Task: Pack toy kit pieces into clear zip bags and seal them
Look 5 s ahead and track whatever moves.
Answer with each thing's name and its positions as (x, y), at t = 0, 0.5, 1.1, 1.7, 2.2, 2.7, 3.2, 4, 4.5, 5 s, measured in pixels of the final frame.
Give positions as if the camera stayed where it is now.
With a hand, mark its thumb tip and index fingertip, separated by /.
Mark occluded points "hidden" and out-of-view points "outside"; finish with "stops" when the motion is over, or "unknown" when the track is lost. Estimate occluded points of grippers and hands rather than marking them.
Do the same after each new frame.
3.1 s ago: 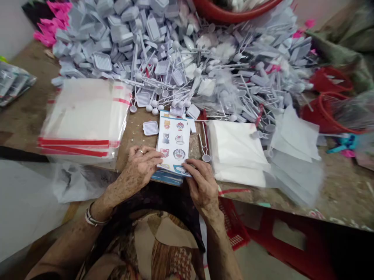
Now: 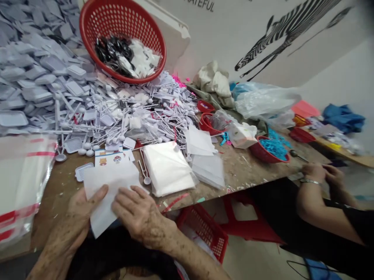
white paper sheet: (108, 191) (116, 196) (117, 194) (107, 213) (111, 202) (102, 197) (98, 205) (108, 184) (107, 181) (105, 167)
white paper sheet: (200, 142) (200, 142) (199, 136) (120, 174) (111, 175) (110, 175) (119, 169) (122, 177) (119, 172) (117, 159)
left hand: (108, 184)/(109, 178) (110, 188)/(104, 176) (110, 189)/(104, 176) (97, 179)/(100, 172) (93, 190)/(96, 173) (92, 170)/(99, 165) (87, 169)/(94, 162) (90, 167)/(97, 157) (92, 175)/(95, 151) (89, 158)/(92, 140)
right hand: (123, 215)/(114, 208) (196, 154)/(195, 141) (196, 145)/(194, 144) (135, 196)/(117, 189) (135, 180)/(139, 163) (130, 169)/(133, 166) (135, 163)/(136, 161) (136, 169)/(138, 164) (124, 173)/(129, 162) (133, 161)/(141, 156)

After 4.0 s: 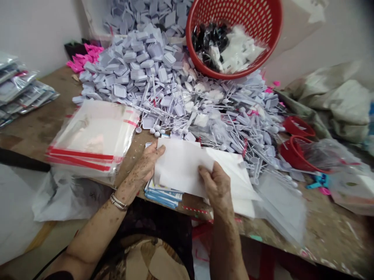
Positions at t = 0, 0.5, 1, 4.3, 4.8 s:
white paper sheet: (172, 167) (180, 166) (186, 154) hidden hidden
white paper sheet: (188, 167) (204, 166) (213, 159) hidden hidden
clear zip bag with red strip: (93, 135) (93, 135) (93, 135) (93, 135) (100, 131)
left hand: (169, 147)/(170, 140) (178, 156)/(178, 135) (186, 142)/(186, 125) (100, 141)/(100, 135) (98, 140)/(97, 132)
right hand: (201, 166)/(200, 162) (196, 166)/(197, 157) (213, 159)/(220, 157) unknown

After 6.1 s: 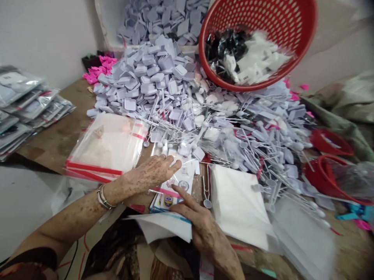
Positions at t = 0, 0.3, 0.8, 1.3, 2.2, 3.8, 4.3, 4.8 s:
white paper sheet: (161, 228) (161, 217) (169, 213) (174, 206) (199, 197) (195, 199) (196, 194) (188, 184)
white paper sheet: (167, 229) (165, 219) (174, 215) (179, 204) (205, 194) (201, 196) (201, 189) (194, 178)
small blue-bordered card: hidden hidden (198, 218) (204, 215) (210, 213) (201, 217) (200, 215) (197, 208)
clear zip bag with red strip: (174, 175) (177, 178) (184, 178) (186, 164) hidden hidden hidden hidden
cartoon sticker sheet: hidden hidden (152, 212) (154, 197) hidden hidden hidden hidden
left hand: (165, 169)/(179, 163) (166, 170)/(183, 162) (168, 170)/(174, 175) (163, 161)/(179, 158) (175, 180)/(191, 170) (179, 186)/(178, 177) (189, 187)/(193, 183) (189, 189)/(193, 191)
right hand: (191, 222)/(167, 210) (192, 218)/(171, 200) (202, 214)/(185, 195) (202, 203)/(194, 194) (213, 206)/(213, 199) (202, 209)/(198, 205) (203, 210)/(196, 204) (202, 203)/(196, 204)

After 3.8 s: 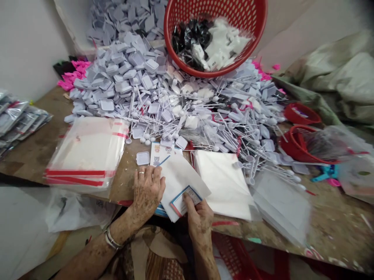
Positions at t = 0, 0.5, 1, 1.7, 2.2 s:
white paper sheet: (178, 185) (178, 180) (170, 172) (175, 174) (173, 182)
white paper sheet: (183, 181) (182, 175) (175, 166) (180, 166) (182, 173)
small blue-bordered card: (186, 201) (184, 199) (180, 193) (185, 195) (183, 197)
left hand: (162, 176)/(160, 168) (170, 174)/(174, 170) (170, 176)/(175, 178) (174, 178)/(184, 172) (177, 177)/(181, 178)

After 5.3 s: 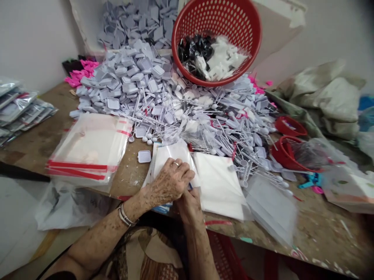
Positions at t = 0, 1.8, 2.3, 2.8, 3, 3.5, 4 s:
white paper sheet: (171, 159) (172, 148) (169, 148) (171, 149) (177, 148) (182, 144) (187, 141)
white paper sheet: (176, 156) (178, 144) (175, 144) (176, 145) (181, 145) (185, 142) (189, 139)
small blue-bordered card: (189, 187) hidden (179, 169) (183, 167) (184, 166) (183, 161) (187, 157)
clear zip bag with red strip: (174, 152) (175, 147) (172, 147) (175, 143) (180, 140) (184, 137) (188, 136)
left hand: (187, 179)/(190, 175) (178, 159)/(181, 149) (176, 154)/(178, 157) (184, 164)/(186, 162) (176, 163)/(181, 158) (164, 153)/(154, 140) (173, 169)/(169, 149)

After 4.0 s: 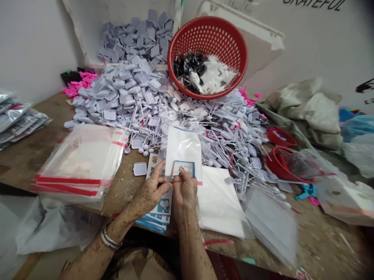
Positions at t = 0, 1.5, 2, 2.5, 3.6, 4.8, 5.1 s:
white paper sheet: (183, 154) (164, 165) (155, 181) (151, 177) stops
white paper sheet: (185, 152) (167, 162) (159, 178) (154, 174) stops
small blue-bordered card: (183, 170) (178, 181) (164, 197) (165, 190) (165, 198) stops
clear zip bag with red strip: (184, 149) (165, 166) (158, 184) (152, 180) (152, 185) stops
translucent mesh sheet: (273, 223) (273, 223) (273, 223) (273, 223) (273, 223) (287, 222) (367, 260)
left hand: (170, 183)/(165, 161) (163, 192)/(157, 166) (145, 183)/(135, 161) (159, 195)/(163, 184) (169, 201)/(169, 188) (164, 204)/(165, 192) (165, 203)/(165, 200)
right hand: (180, 167)/(182, 165) (177, 176)/(179, 166) (175, 190)/(171, 195) (172, 189)/(172, 188) (295, 247)/(297, 248) (325, 236)/(322, 229) outside

